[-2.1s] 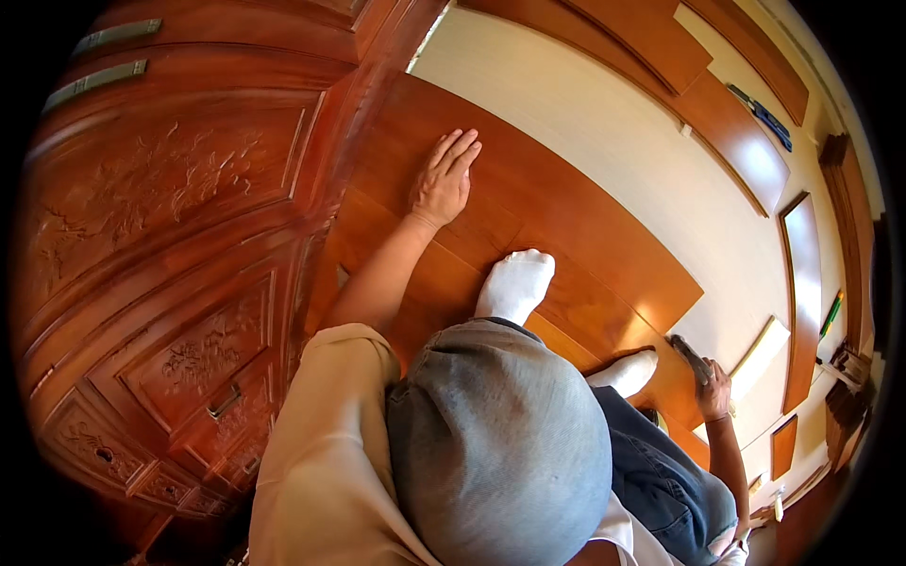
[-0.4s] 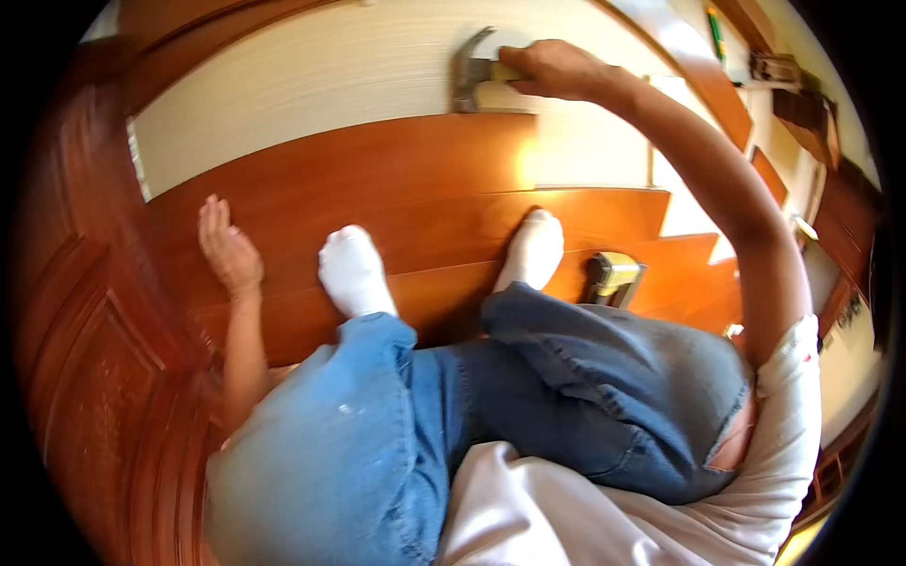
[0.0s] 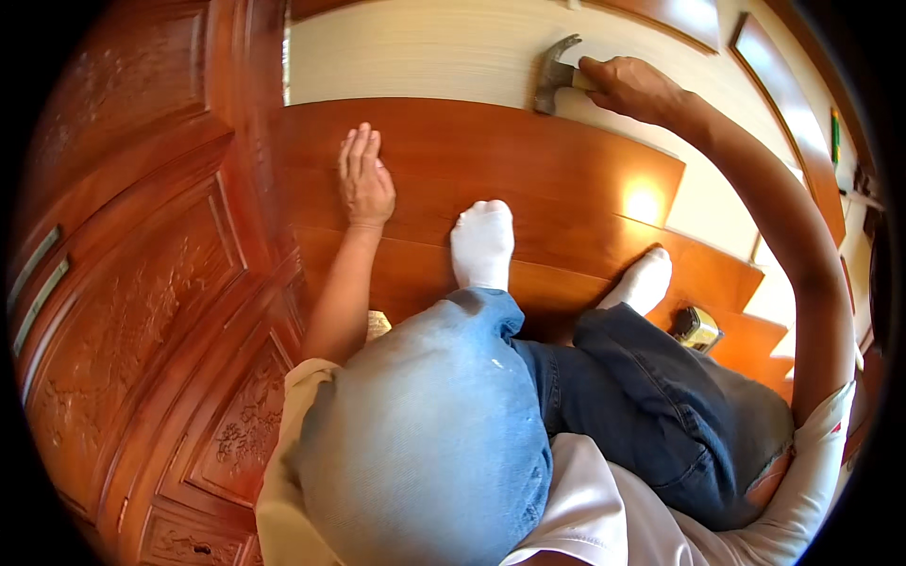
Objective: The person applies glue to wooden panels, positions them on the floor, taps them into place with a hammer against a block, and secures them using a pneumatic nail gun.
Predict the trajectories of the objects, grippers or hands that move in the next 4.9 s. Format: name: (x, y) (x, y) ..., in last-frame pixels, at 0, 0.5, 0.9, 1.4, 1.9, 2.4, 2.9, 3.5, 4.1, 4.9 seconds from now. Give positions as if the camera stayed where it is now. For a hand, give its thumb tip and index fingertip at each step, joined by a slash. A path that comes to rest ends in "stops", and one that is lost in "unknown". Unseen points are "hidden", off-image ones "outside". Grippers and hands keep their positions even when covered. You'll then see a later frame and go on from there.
claw hammer with yellow handle: (580, 79) (654, 121) (735, 235) (735, 207) (751, 195) (748, 183) stops
yellow pneumatic nail gun: (694, 330) (694, 330) (694, 330) (694, 330) (694, 330) (692, 328) (749, 261) outside (276, 86) (273, 97)
left hand: (376, 158)/(377, 131) (386, 159)/(384, 129) (390, 159)/(388, 129) (385, 150)/(374, 121) (392, 191)/(360, 161) (379, 210)/(355, 170) (355, 93)/(349, 102) outside (318, 11)/(316, 24) (313, 24)/(316, 35)
right hand: (598, 95)/(598, 75) (654, 134)/(654, 116) (731, 240)/(735, 231) (732, 217)/(741, 207) (739, 232)/(746, 230) (661, 341)/(676, 340) (734, 295)/(730, 290) outside (245, 74)/(262, 92) (246, 86)/(257, 105)

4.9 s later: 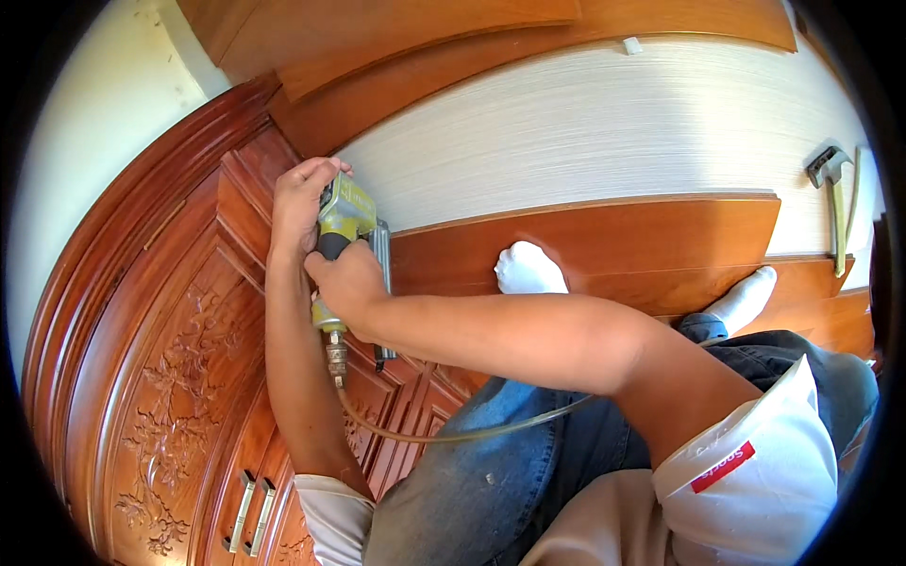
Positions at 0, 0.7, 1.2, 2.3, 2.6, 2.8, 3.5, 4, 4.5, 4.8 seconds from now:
yellow pneumatic nail gun: (347, 248) (385, 237) (446, 228) (699, 205) (695, 195) (744, 194) (810, 204) (837, 288) (796, 308) (793, 314)
short wooden floor panel: (425, 25) (425, 25) (425, 25) (425, 25) (425, 25) (425, 25) (425, 25) (425, 25) (404, 3) (458, 150)
left hand: (337, 162)/(347, 168) (374, 142)/(387, 147) (446, 114)/(457, 124) (672, 51)/(679, 76) (668, 57)/(679, 81) (711, 61)/(714, 89) (782, 83)/(778, 101) (581, 41)/outside (422, 49)/outside (473, 190)/(486, 86)
right hand: (316, 259)/(337, 262) (350, 254)/(364, 268) (408, 231)/(419, 253) (698, 173)/(698, 194) (699, 179)/(705, 203) (745, 182)/(743, 204) (812, 193)/(802, 211) (810, 321)/(842, 264) (778, 313)/(815, 316) (773, 314)/(811, 322)

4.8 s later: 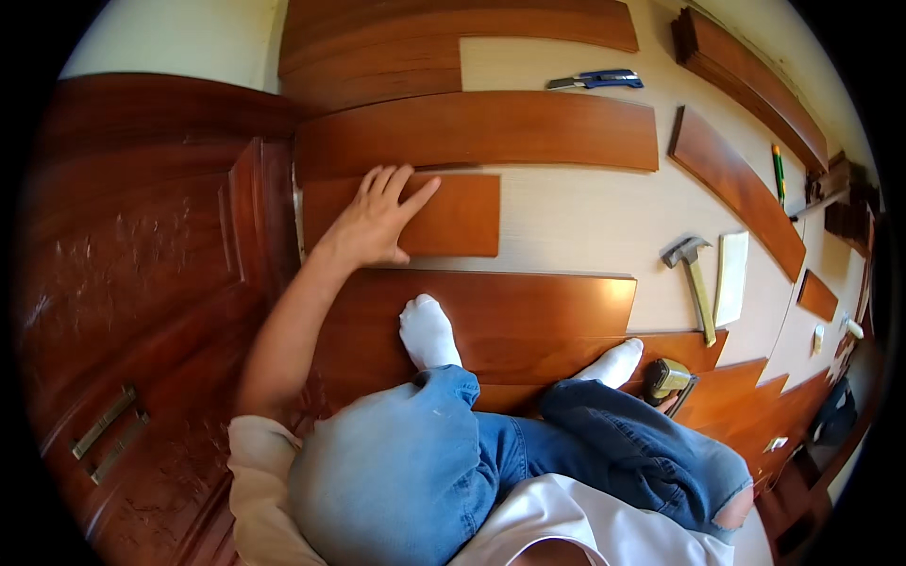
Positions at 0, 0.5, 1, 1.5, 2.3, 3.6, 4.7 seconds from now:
claw hammer with yellow handle: (698, 286) (698, 286) (698, 286) (694, 269) (549, 251) (565, 252) (546, 255)
short wooden floor panel: (403, 215) (387, 230) (390, 241) (388, 243) (387, 239) (382, 240) (376, 241)
left hand: (401, 251)/(436, 177) (404, 245)/(400, 195) (416, 234)/(401, 199) (414, 234)/(398, 202) (414, 228)/(405, 200) (411, 224)/(395, 199) (408, 226)/(387, 201)
right hand: (650, 399)/(690, 394) (646, 397)/(682, 390) (680, 326)/(702, 303) (696, 295)/(704, 284) (588, 257)/(566, 240) (592, 257)/(590, 242) (581, 262)/(578, 248)

